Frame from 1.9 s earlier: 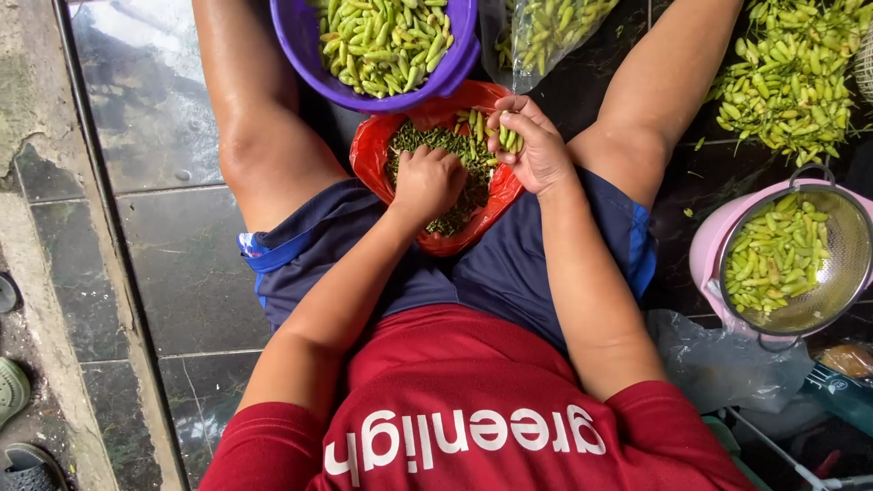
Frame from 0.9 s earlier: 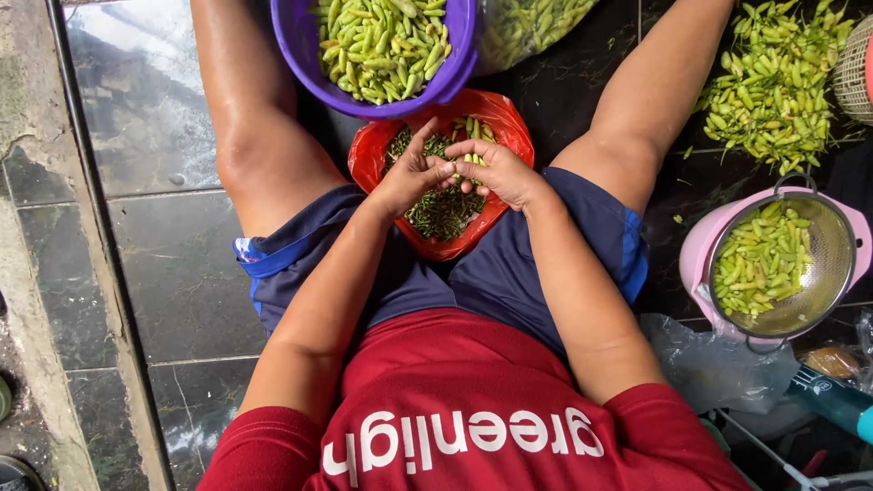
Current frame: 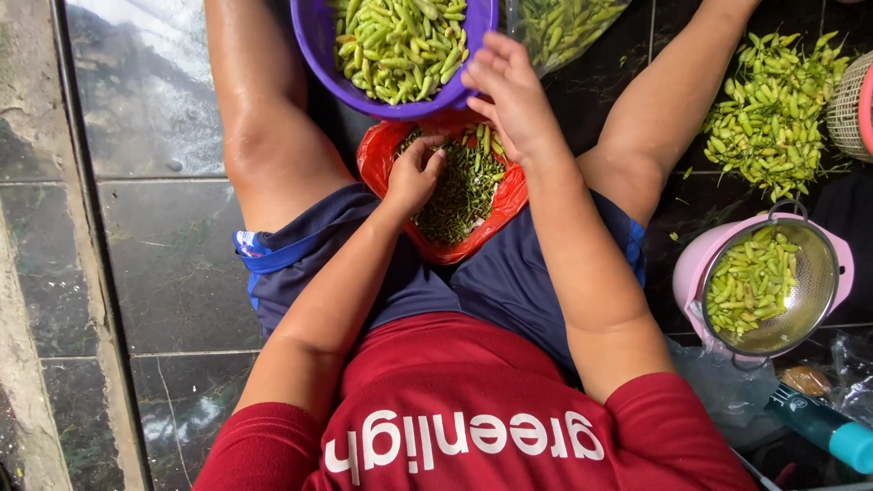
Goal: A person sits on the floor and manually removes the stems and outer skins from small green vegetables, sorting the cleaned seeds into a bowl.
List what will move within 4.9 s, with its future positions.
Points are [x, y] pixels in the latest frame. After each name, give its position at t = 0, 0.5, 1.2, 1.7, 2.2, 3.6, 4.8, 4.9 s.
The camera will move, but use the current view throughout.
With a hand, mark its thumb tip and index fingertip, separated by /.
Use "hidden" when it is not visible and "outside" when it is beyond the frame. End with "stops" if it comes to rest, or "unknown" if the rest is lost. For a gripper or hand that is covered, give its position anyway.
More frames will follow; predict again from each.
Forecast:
handful of green chilies: hidden hidden hidden [474, 163] [515, 152] [478, 165] [484, 157] [479, 156]
left hand: [442, 151]/[444, 141] [454, 167]/[461, 130] [447, 146]/[456, 139] [461, 158]/[463, 160] [457, 177]/[456, 174] [466, 169]/[467, 174] [468, 177]/[466, 176] [476, 175]/[473, 175]
right hand: [471, 65]/[481, 35] [482, 148]/[489, 128] [481, 141]/[484, 136] [472, 169]/[474, 146] [507, 159]/[500, 141] [483, 169]/[476, 163] [479, 151]/[480, 145] [474, 151]/[478, 146]

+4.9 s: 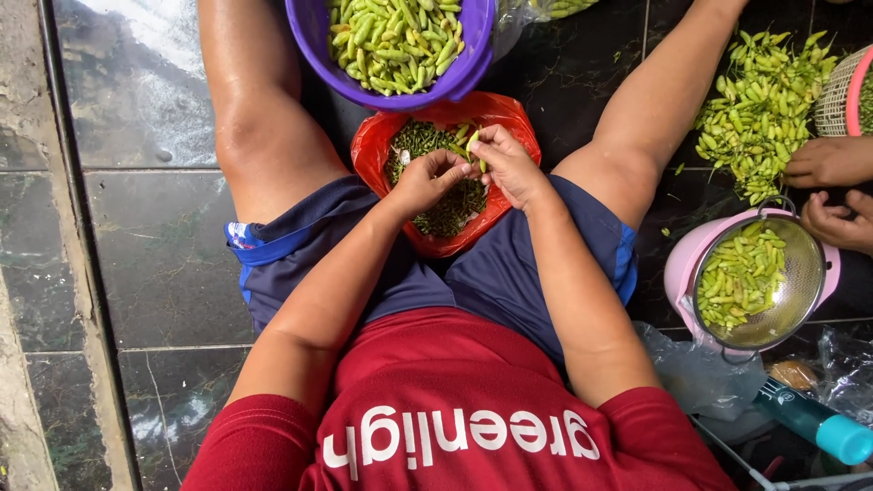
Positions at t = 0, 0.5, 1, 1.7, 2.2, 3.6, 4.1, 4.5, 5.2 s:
handful of green chilies: [476, 150] [469, 158] [475, 163] [495, 153] [486, 149] [474, 147] [500, 143] [476, 165] [475, 170]
left hand: [473, 169]/[469, 169] [461, 169]/[456, 171] [462, 168]/[462, 169] [458, 207]/[455, 204] [453, 171]/[453, 170] [458, 157]/[458, 156] [450, 161]/[446, 159] [444, 177]/[438, 173] [451, 161]/[449, 165]
right hand: [471, 145]/[475, 140] [464, 150]/[467, 147] [469, 151]/[469, 155] [489, 135]/[489, 132] [466, 152]/[471, 146] [473, 143]/[469, 137] [498, 125]/[499, 123] [465, 167]/[466, 160] [462, 174]/[463, 166]

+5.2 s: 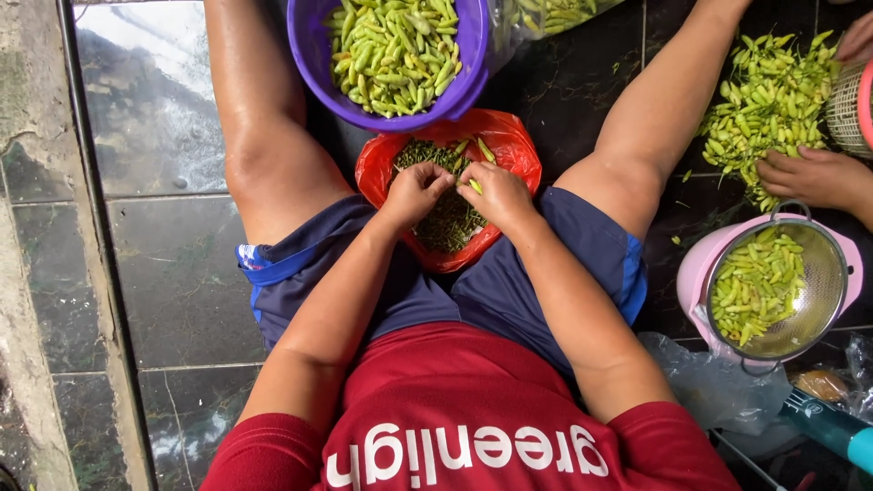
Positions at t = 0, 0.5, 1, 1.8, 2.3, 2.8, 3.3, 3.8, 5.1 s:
handful of green chilies: [475, 185] [487, 172] [504, 165] [485, 182] [493, 154] [482, 175] [483, 176] [491, 175] [477, 164]
left hand: [451, 178]/[449, 181] [445, 172]/[446, 176] [459, 174]/[449, 173] [466, 183]/[467, 176] [453, 193]/[451, 189] [466, 185]/[464, 183] [466, 177]/[465, 178] [471, 181]/[472, 181] [462, 153]/[458, 156]
right hand: [461, 190]/[462, 181] [469, 176]/[469, 166] [495, 142]/[496, 139] [475, 162]/[474, 165] [481, 154]/[488, 148] [470, 168]/[473, 164] [474, 152]/[476, 162] [479, 146]/[481, 159] [472, 167]/[476, 161]

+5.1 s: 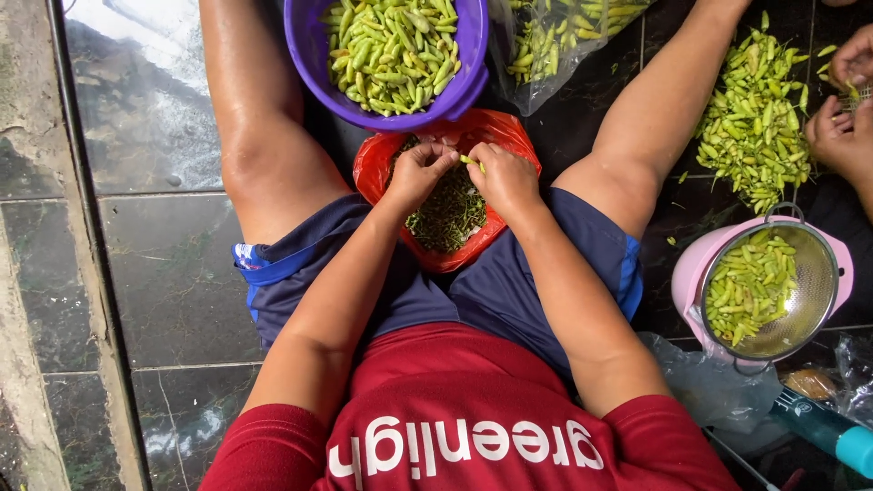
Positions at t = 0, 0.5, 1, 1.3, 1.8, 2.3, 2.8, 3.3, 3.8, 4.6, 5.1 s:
handful of green chilies: [475, 164] [469, 163] [506, 148] [518, 162] [491, 163] [479, 176] [502, 158] [501, 158] [485, 166] [481, 151] [475, 166]
left hand: [460, 153]/[455, 155] [453, 162]/[450, 167] [436, 153]/[441, 155] [462, 178]/[449, 170] [463, 174]/[456, 174] [465, 176]/[466, 176] [461, 183]/[457, 172] [469, 156]/[465, 152] [459, 156]/[459, 165] [421, 145]/[411, 150] [443, 164]/[447, 162]
right hand: [470, 167]/[473, 160] [467, 167]/[464, 160] [493, 150]/[497, 142] [504, 157]/[506, 147] [479, 153]/[481, 154] [467, 156]/[466, 166] [492, 127]/[489, 136] [482, 145]/[484, 144] [464, 165]/[465, 157] [470, 148]/[473, 145] [462, 171]/[463, 159]

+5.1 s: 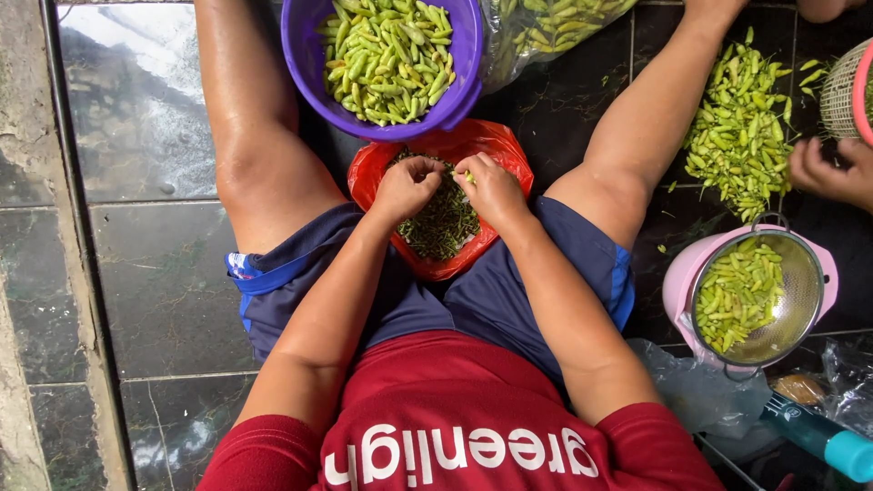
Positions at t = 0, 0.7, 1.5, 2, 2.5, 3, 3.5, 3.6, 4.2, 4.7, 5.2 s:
purple plastic bowl: [383, 53] [383, 53] [383, 53] [383, 53] [363, 37] outside [318, 40] stops
red plastic bag of stems: [439, 198] [439, 198] [439, 198] [439, 198] [439, 198] [438, 198] [449, 167] [451, 165] [440, 184] stops
clear plastic bag of chilies: [551, 30] [551, 30] [551, 30] [551, 30] outside [496, 42] stops
left hand: [439, 173]/[443, 171] [446, 164]/[446, 167] [419, 211]/[411, 199] [425, 210]/[415, 193] [408, 134]/[419, 149] [343, 61]/[371, 76] [380, 163]/[365, 139] [367, 156]/[360, 136] [350, 202]/[340, 140] [363, 224]/[377, 203] [363, 221]/[373, 198]
right hand: [457, 180]/[459, 169] [452, 172]/[452, 162] [404, 34]/[432, 1] [350, 111]/[353, 61] [502, 12]/outside [471, 163]/[499, 136] [515, 137]/[523, 111] [521, 136]/[529, 111] [501, 164]/[519, 125] [416, 229]/[404, 214] [428, 198]/[415, 191]

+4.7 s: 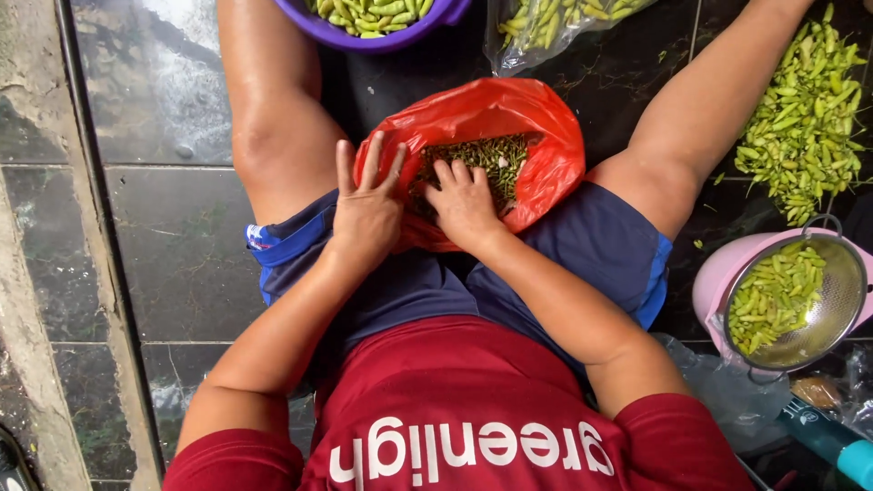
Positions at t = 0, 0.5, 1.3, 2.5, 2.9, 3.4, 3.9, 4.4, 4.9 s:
left hand: [392, 208]/[407, 185] [392, 203]/[402, 178] [403, 206]/[404, 197] [470, 212]/[468, 210] [481, 181]/[482, 164] [433, 71]/[444, 64] [435, 192]/[453, 112] [418, 209]/[446, 130] [426, 200]/[454, 128]
right hand: [444, 211]/[433, 195] [460, 181]/[448, 173] [434, 197]/[431, 193] [497, 157]/[486, 154] [476, 171]/[477, 158] [484, 191]/[494, 169] [486, 201]/[489, 173] [468, 208]/[462, 155] [503, 134]/[531, 124]

